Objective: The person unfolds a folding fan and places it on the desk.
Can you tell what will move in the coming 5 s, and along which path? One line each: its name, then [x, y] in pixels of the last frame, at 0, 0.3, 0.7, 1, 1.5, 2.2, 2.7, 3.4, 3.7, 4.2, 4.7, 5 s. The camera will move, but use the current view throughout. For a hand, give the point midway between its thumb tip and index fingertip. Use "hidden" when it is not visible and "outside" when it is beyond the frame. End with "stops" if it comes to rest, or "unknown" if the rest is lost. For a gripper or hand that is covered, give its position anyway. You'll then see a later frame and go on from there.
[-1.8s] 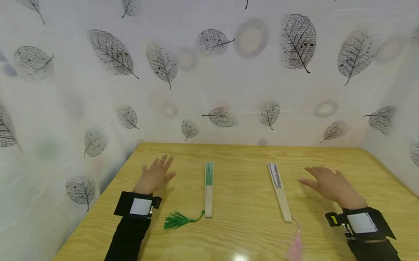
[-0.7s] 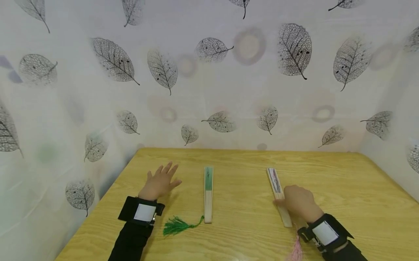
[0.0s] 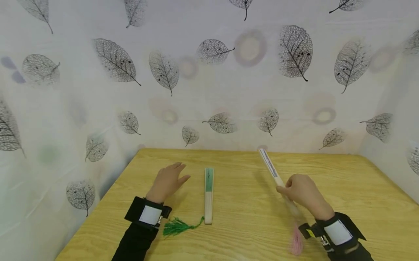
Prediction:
white floral folding fan with pink tassel: [278, 179] [266, 168] [250, 162] [249, 166] [246, 172] [246, 175] [247, 175] [246, 160] [245, 153] [246, 148] [248, 144] [249, 145]
left hand: [187, 172] [210, 172] [242, 169] [250, 172] [246, 179] [246, 182] [245, 182] [239, 173] [235, 168] [230, 165] stops
right hand: [283, 192] [271, 183] [256, 178] [254, 180] [253, 177] [252, 182] [252, 182] [260, 171] [262, 167] [263, 164] [269, 164] [270, 164]

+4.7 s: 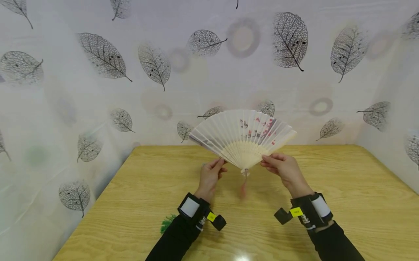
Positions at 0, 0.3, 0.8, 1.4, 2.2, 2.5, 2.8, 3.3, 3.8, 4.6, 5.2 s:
white floral folding fan with pink tassel: [244, 139] [244, 139] [245, 139] [246, 140] [254, 155] [259, 158] [266, 159] [267, 159] [268, 162] stops
left hand: [224, 159] [224, 159] [224, 160] [225, 162] [233, 173] [239, 175] [245, 175] [247, 173] [243, 169] [194, 182] [191, 176]
right hand: [265, 158] [266, 159] [267, 164] [270, 163] [276, 175] [281, 174] [287, 174] [288, 173] [290, 170] [221, 172] [205, 199]

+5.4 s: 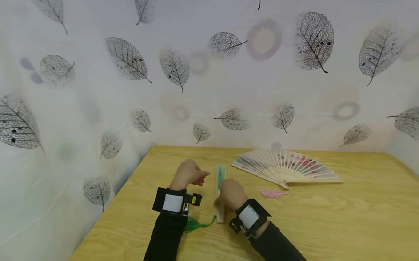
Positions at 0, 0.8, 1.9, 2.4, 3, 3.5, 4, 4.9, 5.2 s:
green folding fan with green tassel: [221, 193] [225, 173] [261, 177] [271, 188] [269, 169] [269, 156] [267, 153] [265, 153] [266, 161]
left hand: [207, 178] [219, 176] [259, 180] [266, 193] [257, 179] [246, 169] [242, 167] [240, 171] [238, 180]
right hand: [219, 205] [235, 182] [265, 189] [268, 190] [276, 175] [283, 171] [283, 171] [283, 176] [284, 184]

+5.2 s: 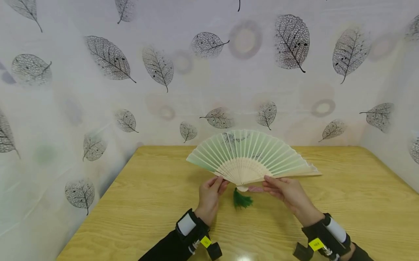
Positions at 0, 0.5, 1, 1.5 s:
green folding fan with green tassel: [244, 157] [239, 170] [238, 174] [237, 203]
left hand: [224, 176] [214, 191] [213, 193] [214, 221]
right hand: [266, 179] [258, 194] [258, 199] [258, 231]

